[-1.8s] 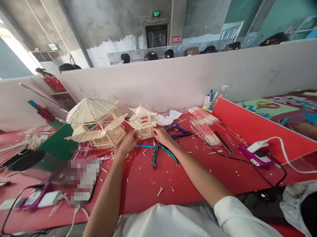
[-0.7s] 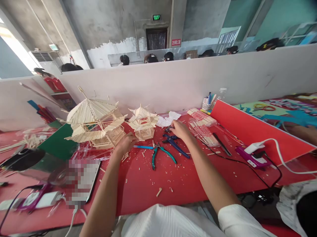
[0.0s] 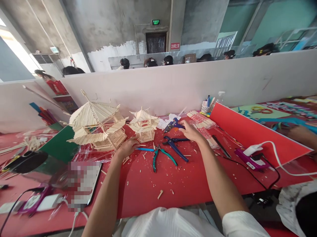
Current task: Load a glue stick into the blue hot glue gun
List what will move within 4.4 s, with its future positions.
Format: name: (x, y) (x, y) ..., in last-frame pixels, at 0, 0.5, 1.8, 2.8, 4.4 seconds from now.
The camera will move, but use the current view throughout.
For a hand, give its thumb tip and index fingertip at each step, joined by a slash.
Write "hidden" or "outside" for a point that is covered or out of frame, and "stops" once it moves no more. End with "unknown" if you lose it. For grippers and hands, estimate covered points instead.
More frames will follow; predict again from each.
blue hot glue gun: (173, 124) (168, 135) (159, 140) (165, 140) (195, 126)
left hand: (139, 145)/(139, 147) (139, 145)/(139, 146) (139, 145)/(141, 145) (140, 145)/(141, 146) (155, 146)/(155, 149)
right hand: (179, 129)/(178, 125) (167, 138)/(162, 136) (161, 143)/(153, 138) (164, 145)/(156, 143) (187, 134)/(177, 137)

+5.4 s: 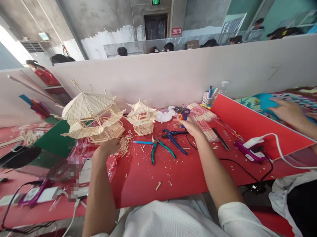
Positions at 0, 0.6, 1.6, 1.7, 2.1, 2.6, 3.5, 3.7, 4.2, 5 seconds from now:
blue hot glue gun: (182, 111) (177, 115) (173, 120) (172, 120) (173, 119) (159, 132) (168, 123) stops
short wooden stick: hidden (134, 146) (143, 127) (148, 129) (168, 163) (165, 155) (150, 126) (158, 136) (152, 134) (143, 130)
left hand: (120, 146)/(120, 147) (131, 146)/(130, 148) (144, 128)/(145, 129) (149, 131)/(149, 133) (168, 162)/(166, 165) (162, 155)/(163, 158) (150, 128)/(151, 128) (155, 136)/(156, 138) (131, 136)/(132, 138) (142, 132)/(142, 133)
right hand: (175, 117)/(175, 117) (174, 121)/(176, 123) (172, 125)/(173, 124) (172, 125)/(174, 125) (172, 125)/(173, 127) (158, 140)/(156, 137) (163, 132)/(162, 132) (164, 130)/(163, 132) (164, 130)/(164, 131) (168, 129)/(169, 130)

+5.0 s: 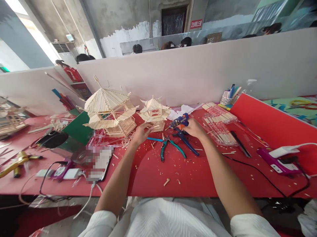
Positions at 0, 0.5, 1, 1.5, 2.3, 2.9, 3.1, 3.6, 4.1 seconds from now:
blue hot glue gun: (180, 121) (173, 130) (178, 122) (176, 129) (169, 129) (171, 127) stops
short wooden stick: (154, 126) (178, 144) hidden hidden hidden hidden hidden (158, 134) (158, 132)
left hand: (154, 128)/(154, 129) (174, 145)/(175, 146) (140, 135)/(142, 136) (141, 133)/(142, 134) (144, 134)/(146, 137) (156, 135)/(156, 138) (142, 132)/(143, 136) (154, 134)/(156, 136) (154, 132)/(156, 135)
right hand: (180, 128)/(181, 128) (174, 135)/(172, 134) (177, 128)/(177, 130) (174, 135)/(172, 133) (167, 132)/(169, 133) (170, 130)/(171, 130) stops

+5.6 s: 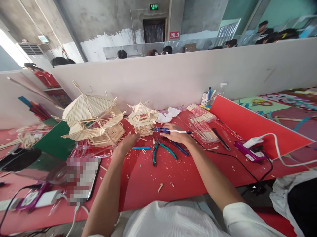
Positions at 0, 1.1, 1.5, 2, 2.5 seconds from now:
left hand: (137, 139)/(138, 141) (142, 141)/(142, 143) (147, 142)/(145, 144) (139, 138)/(137, 143) (149, 140)/(148, 144)
right hand: (161, 133)/(161, 133) (153, 137)/(156, 136) stops

